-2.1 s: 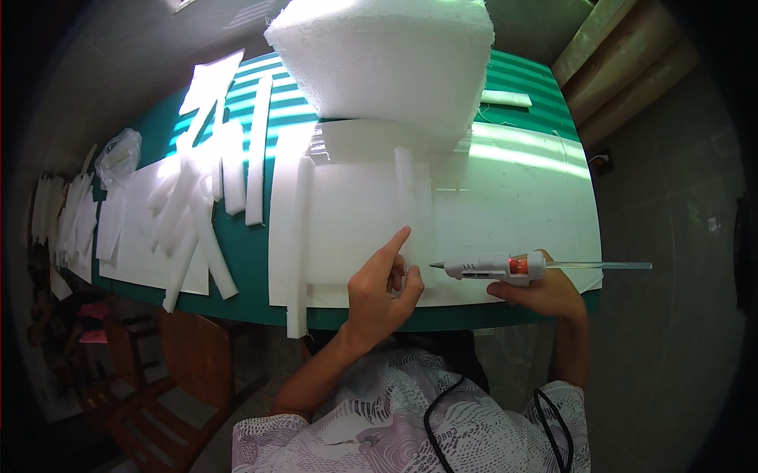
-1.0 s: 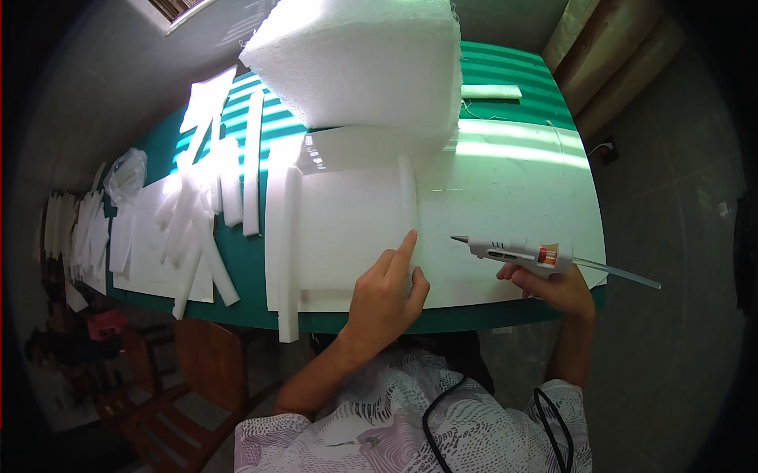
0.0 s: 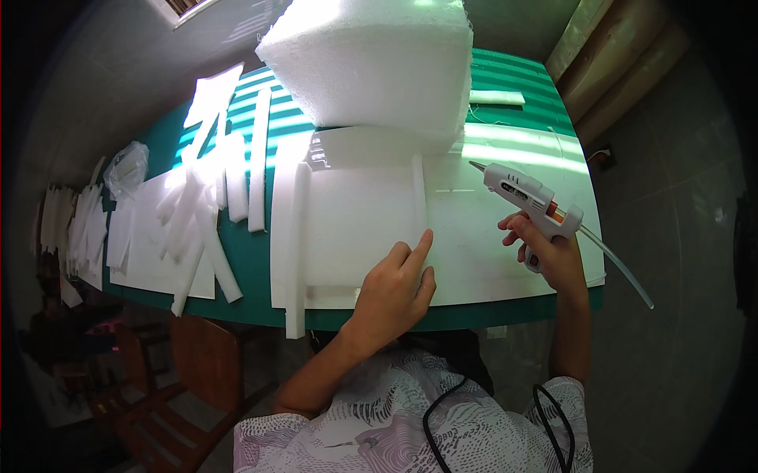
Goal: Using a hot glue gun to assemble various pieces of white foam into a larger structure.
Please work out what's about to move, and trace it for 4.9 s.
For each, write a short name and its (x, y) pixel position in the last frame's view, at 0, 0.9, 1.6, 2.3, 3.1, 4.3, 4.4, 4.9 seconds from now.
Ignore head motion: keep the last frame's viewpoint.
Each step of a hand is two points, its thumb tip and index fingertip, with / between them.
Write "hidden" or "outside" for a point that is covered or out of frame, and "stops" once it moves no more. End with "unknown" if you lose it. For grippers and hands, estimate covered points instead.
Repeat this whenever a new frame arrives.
white hot glue gun: (529, 197) (538, 204) (547, 202) (550, 205) (551, 212) (560, 207) stops
short white foam strip: (184, 214) (184, 214) (184, 214) (157, 202) (155, 207) (137, 216) (141, 212) (188, 199)
medium white foam strip: (237, 177) (237, 177) (237, 177) (237, 177) (226, 168) (232, 148) stops
left hand: (427, 272)/(430, 232) (411, 269)/(416, 235) (217, 288)/(210, 268) (181, 234)/(171, 216) (219, 220)/(202, 196) (150, 248)/(142, 238) (152, 247)/(146, 236) (173, 239)/(169, 221)
right hand: (515, 218)/(511, 200) (521, 225)/(516, 207) (536, 224)/(531, 230) (539, 224)/(535, 232) (537, 230)/(532, 234) (545, 223)/(541, 231) stops

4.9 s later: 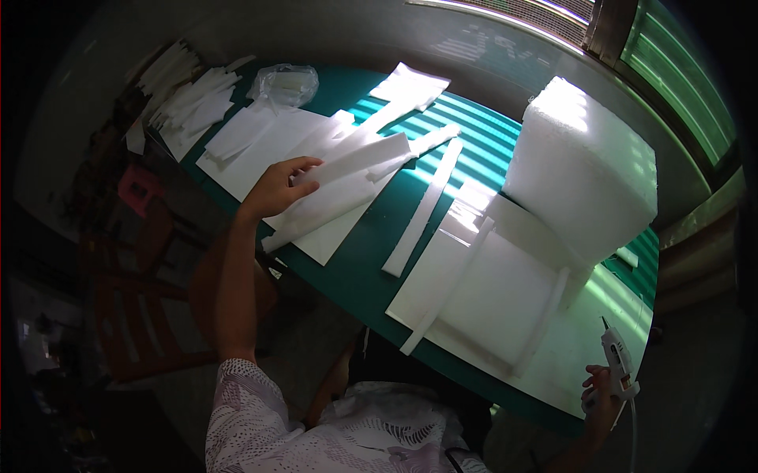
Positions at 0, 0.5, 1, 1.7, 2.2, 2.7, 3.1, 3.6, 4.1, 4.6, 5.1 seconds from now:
short white foam strip: (353, 162) (371, 202) (374, 200) (378, 203) (365, 176) (506, 228) (517, 220) (525, 239) (526, 244) (528, 246) (528, 252)
left hand: (316, 185)/(320, 165) (334, 215)/(345, 192) (336, 204)/(333, 193) (334, 216)/(336, 197) (318, 204)/(316, 184) (456, 211)/(477, 199) (472, 196)/(485, 190) (495, 212)/(500, 211) (518, 242)/(527, 231) (501, 234)/(508, 224) (510, 257)/(521, 237)

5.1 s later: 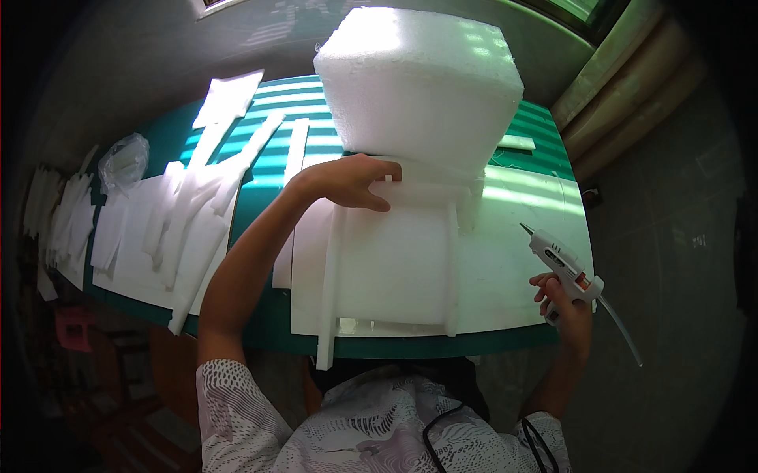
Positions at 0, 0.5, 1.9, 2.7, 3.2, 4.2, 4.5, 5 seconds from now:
white hot glue gun: (564, 264) (560, 262) (454, 231) (445, 224) (445, 224) (446, 226) (440, 224) (453, 222)
left hand: (386, 210)/(390, 183) (384, 210)/(389, 187) (379, 218)/(405, 191) (384, 217)/(416, 192) stops
right hand: (549, 277)/(542, 279) (546, 277)/(538, 277) (449, 256)/(462, 248) (440, 246)/(458, 240) (440, 244)/(455, 238) (445, 248)/(458, 237) (441, 245)/(453, 237) (449, 247)/(462, 236)

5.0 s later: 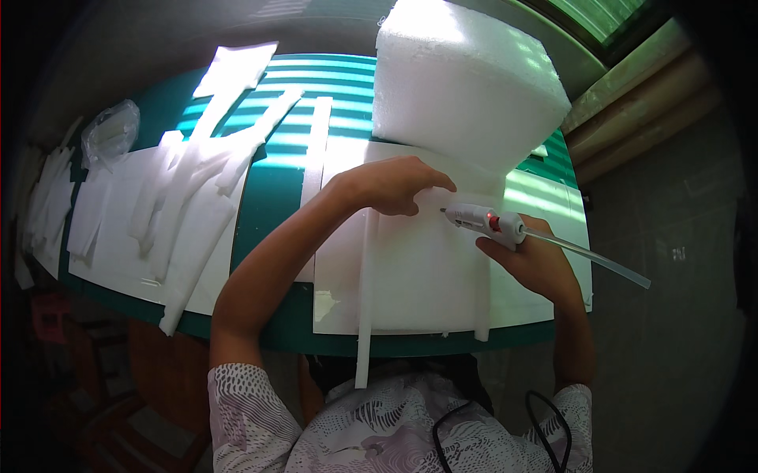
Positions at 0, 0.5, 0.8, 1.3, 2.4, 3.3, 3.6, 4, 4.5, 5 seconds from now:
white hot glue gun: (486, 221) (487, 222) (487, 221) (496, 222) (527, 230) (533, 231) (535, 232) (529, 235) (471, 234) (446, 228)
left hand: (411, 209)/(444, 187) (409, 209)/(444, 187) (410, 209)/(443, 187) (411, 211)/(444, 189) (411, 210)/(439, 191) (410, 209)/(439, 189) (412, 211)/(440, 189) (418, 194)/(430, 194) (415, 198)/(427, 197) (415, 202)/(424, 198)
right hand: (483, 245)/(492, 234) (487, 242)/(496, 237) (485, 243)/(494, 234) (492, 244)/(503, 236) (521, 250)/(531, 246) (525, 251)/(536, 248) (527, 253)/(538, 250) (520, 256)/(534, 257) (470, 261)/(482, 248) (446, 249)/(452, 238)

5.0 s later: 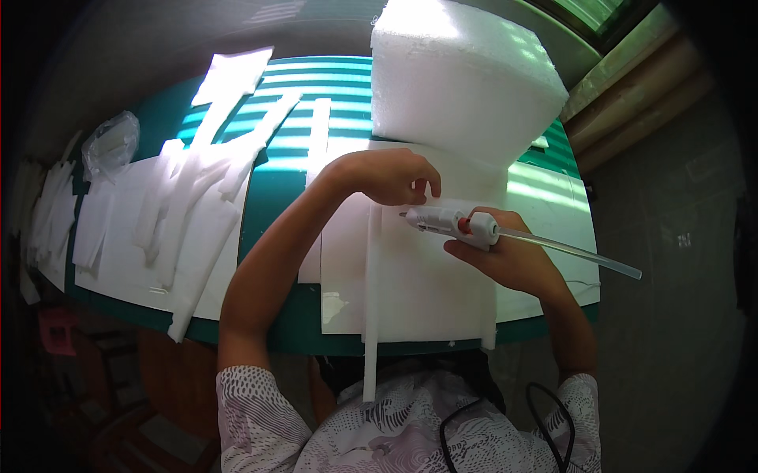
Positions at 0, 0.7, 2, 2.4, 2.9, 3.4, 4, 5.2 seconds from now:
white hot glue gun: (451, 223) (449, 226) (451, 227) (453, 227) (449, 228) (466, 227) (463, 225) (510, 240)
right hand: (452, 245)/(458, 234) (449, 247)/(455, 234) (448, 250)/(463, 240) (450, 250)/(464, 238) (447, 250)/(462, 241) (468, 251)/(475, 239) (462, 249)/(469, 234) (504, 263)/(519, 257)

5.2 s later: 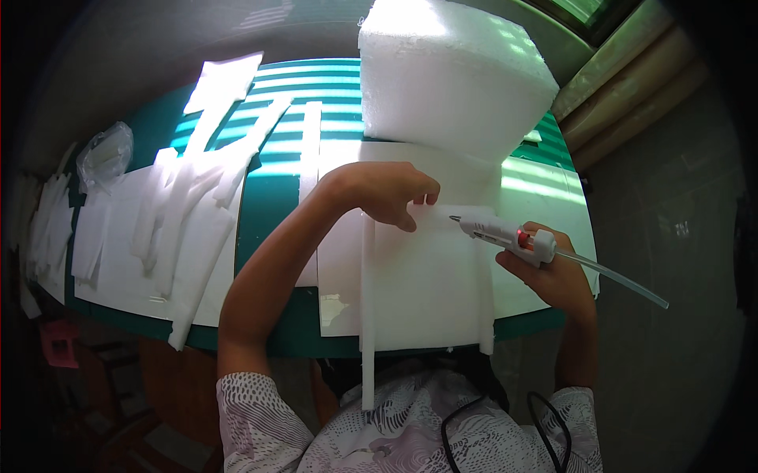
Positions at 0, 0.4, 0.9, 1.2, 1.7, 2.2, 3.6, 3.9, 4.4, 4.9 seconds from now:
white hot glue gun: (506, 235) (542, 245) (549, 249) (548, 250) (550, 250) (552, 254) (546, 257) (549, 259) (550, 260) (555, 261)
left hand: (410, 225)/(423, 203) (406, 244)/(422, 208) (401, 242)/(417, 214) (400, 241)/(414, 215) (399, 240)/(412, 216) (406, 246)/(432, 191) (427, 259)/(477, 214) (428, 256)/(477, 219) (428, 257)/(479, 200) (433, 244)/(468, 179)
right hand: (501, 258)/(516, 252) (528, 262)/(539, 262) (535, 262)/(542, 261) (534, 263)/(541, 262) (537, 263)/(541, 260) (539, 267)/(544, 264) (535, 270)/(538, 266) (538, 271)/(541, 267) (540, 272)/(541, 267) (545, 270)/(544, 272)

